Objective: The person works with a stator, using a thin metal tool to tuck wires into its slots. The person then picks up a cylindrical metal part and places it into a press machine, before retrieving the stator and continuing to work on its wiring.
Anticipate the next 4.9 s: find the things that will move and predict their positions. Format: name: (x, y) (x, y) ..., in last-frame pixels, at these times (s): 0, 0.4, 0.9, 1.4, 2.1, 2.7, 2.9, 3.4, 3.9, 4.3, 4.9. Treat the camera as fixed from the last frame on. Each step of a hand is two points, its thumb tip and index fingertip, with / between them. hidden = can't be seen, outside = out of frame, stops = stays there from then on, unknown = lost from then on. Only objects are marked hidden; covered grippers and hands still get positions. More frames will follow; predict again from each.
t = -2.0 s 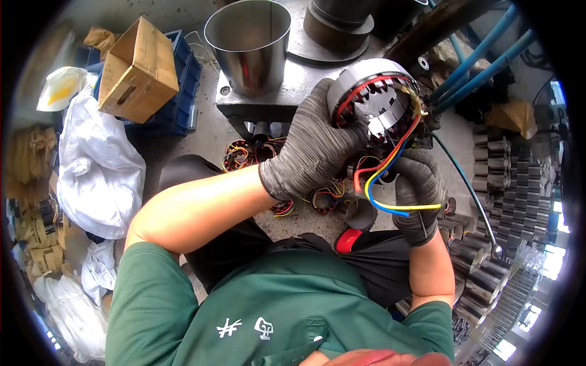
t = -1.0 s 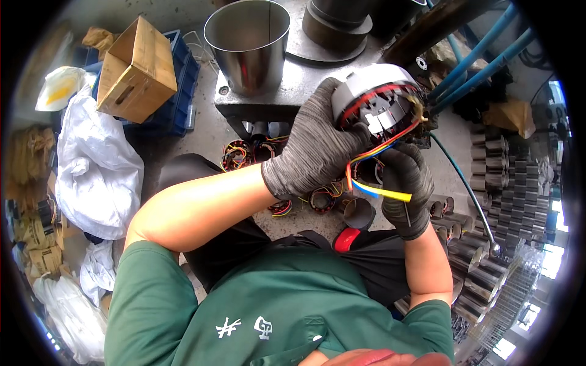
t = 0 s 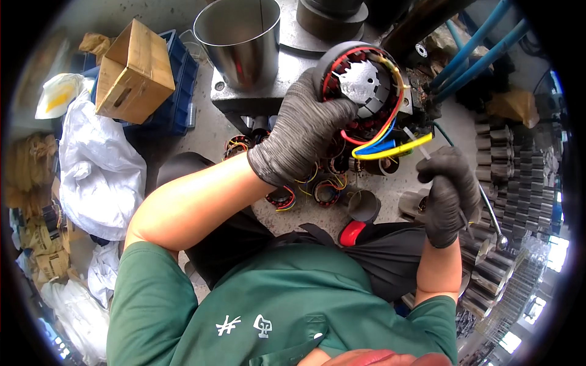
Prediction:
stator ring with red, yellow and blue wires: (360, 88) (360, 92) (364, 108) (368, 109) (345, 80) (352, 83) (352, 83) (351, 83) (355, 86) (346, 84) (353, 73)
thin metal tool: (440, 177) (443, 135) (420, 138) (435, 117) (425, 152) (425, 152) (422, 150) (408, 163) (398, 165) (424, 158) (448, 159)
left hand: (354, 109)/(347, 82) (359, 110)/(353, 101) (349, 126)/(354, 98) (357, 131)/(370, 98) (336, 98)/(336, 89) (343, 108)/(341, 96) (348, 106)/(344, 97) (346, 110)/(338, 80) (348, 111)/(342, 80) (345, 106)/(344, 86) (340, 96)/(335, 68)
right hand: (436, 178)/(428, 167) (429, 143)/(435, 124) (386, 144)/(401, 118) (439, 127)/(422, 114) (429, 161)/(415, 136) (434, 159)/(418, 131) (430, 158)/(417, 131) (397, 155)/(394, 141) (390, 156)/(388, 137) (416, 151)/(404, 136) (451, 166)/(443, 143)

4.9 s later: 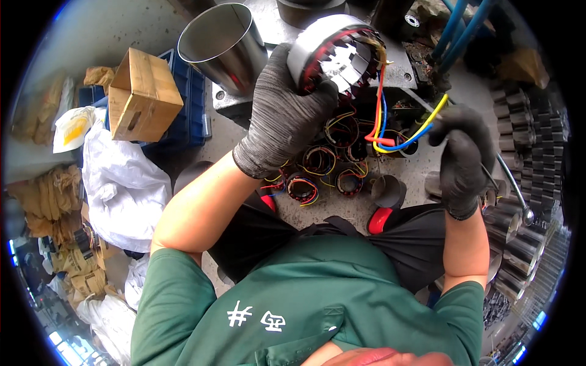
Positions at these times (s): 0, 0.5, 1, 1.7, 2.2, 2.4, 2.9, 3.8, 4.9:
stator ring with red, yellow and blue wires: (336, 58) (364, 125) (370, 154) (368, 155) (365, 144) (357, 92) (335, 74) (349, 71) (362, 75)
thin metal tool: (453, 130) (483, 115) (470, 126) (458, 118) (474, 111) (481, 105) (440, 127) (438, 122) (400, 122)
left hand: (328, 84)/(318, 57) (339, 132)/(342, 123) (346, 171)/(370, 149) (358, 168)/(372, 138) (352, 137)/(357, 122) (342, 107)/(332, 80) (335, 94)/(334, 86) (345, 100)/(334, 71) (352, 102)/(328, 68)
right hand: (458, 137)/(445, 112) (480, 131)/(478, 97) (468, 121)/(455, 108) (450, 116)/(437, 107) (489, 115)/(470, 94) (484, 112)/(473, 88) (437, 133)/(422, 107) (442, 122)/(423, 101) (403, 129)/(395, 112)

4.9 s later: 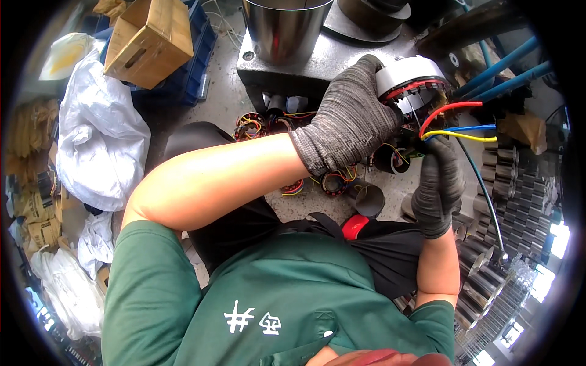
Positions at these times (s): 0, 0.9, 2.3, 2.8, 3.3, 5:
stator ring with red, yellow and blue wires: (411, 92) (400, 84) (418, 108) (406, 107) (389, 70) (392, 82)
thin metal tool: (428, 146) (454, 153) hidden hidden (461, 142) (456, 139)
left hand: (395, 113)/(379, 72) (399, 101)/(393, 84) (399, 150)/(395, 97) (386, 132)/(391, 102) (381, 87)/(385, 86) (387, 98)/(388, 96)
right hand: (429, 154)/(428, 136) (462, 156)/(450, 134) (450, 121)/(436, 103) (456, 122)/(438, 110) (470, 152)/(462, 128) (468, 152)/(456, 127)

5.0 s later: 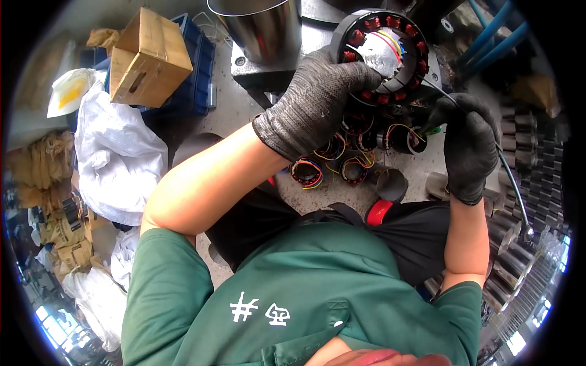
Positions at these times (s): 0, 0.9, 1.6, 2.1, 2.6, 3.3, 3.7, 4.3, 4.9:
thin metal tool: (461, 107) (451, 129) (462, 106) (473, 107) (469, 114) (465, 119) (466, 117) (456, 115) (461, 119)
left hand: (376, 75)/(380, 74) (385, 82)/(383, 66) (374, 93)/(380, 71) (374, 71)/(378, 62) (371, 69)/(380, 70) (379, 80)/(382, 72) (375, 76)/(383, 75) (371, 85)/(383, 63) (376, 76)/(390, 70)
right hand: (475, 120)/(458, 94) (447, 123)/(440, 106) (479, 120)/(461, 94) (499, 135)/(482, 103) (484, 125)/(468, 99) (478, 128)/(465, 105) (475, 126)/(462, 105) (473, 123)/(456, 104) (473, 125)/(460, 108)

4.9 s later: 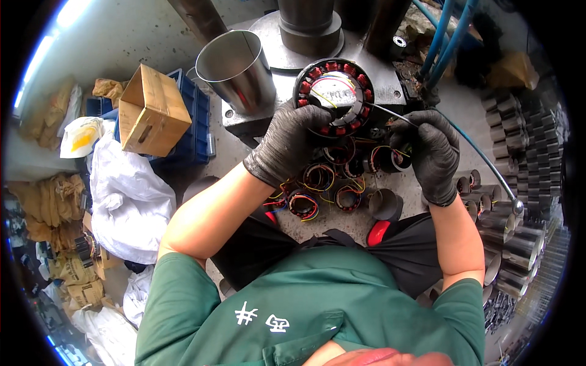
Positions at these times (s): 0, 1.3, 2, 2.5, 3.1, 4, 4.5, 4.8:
stator ring with red, yellow and blue wires: (333, 99) (338, 104) (351, 113) (354, 110) (347, 97) (314, 84) (339, 129) (330, 105)
thin metal tool: (414, 124) (417, 133) (411, 119) (411, 118) (402, 120) (439, 97) (425, 97) (366, 85)
left hand: (328, 110)/(345, 101) (332, 122)/(341, 102) (345, 125)/(356, 104) (304, 75)/(354, 97) (330, 81)/(330, 64) (334, 73)/(327, 58) (343, 131)/(352, 120) (320, 104)/(327, 73)
right hand: (427, 126)/(411, 115) (431, 137)/(417, 126) (383, 123)/(388, 98) (381, 124)/(387, 101) (372, 116)/(378, 97) (421, 102)/(417, 87) (408, 100)/(404, 87) (347, 109)/(355, 87)

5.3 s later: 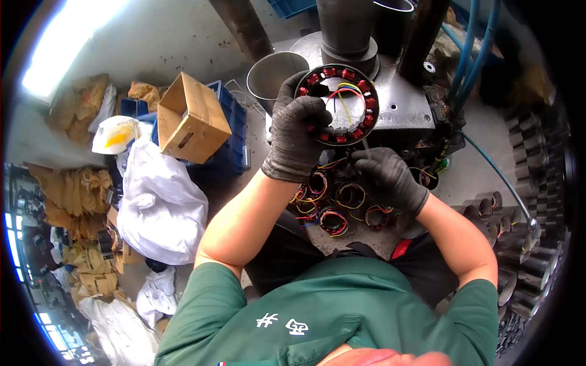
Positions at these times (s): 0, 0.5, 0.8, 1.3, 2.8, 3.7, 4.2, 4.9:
stator ring with red, yellow and blue wires: (336, 105) (376, 125) (386, 128) (406, 130) (396, 138) (377, 135) (379, 125) (420, 134)
thin metal tool: (367, 151) hidden hidden hidden hidden (423, 95) hidden hidden
left hand: (316, 104)/(315, 77) (359, 120)/(362, 88) (375, 119)/(373, 89) (362, 97)/(395, 96) (379, 135)/(386, 126) (365, 133)/(369, 130) (381, 159)/(375, 133) (403, 156)/(386, 106)
right hand: (363, 177)/(359, 163) (421, 119)/(413, 110) (431, 116)/(420, 117) (442, 110)/(430, 108) (441, 177)/(439, 174) (425, 111)/(424, 103) (409, 122)/(417, 94) (464, 125)/(421, 103)

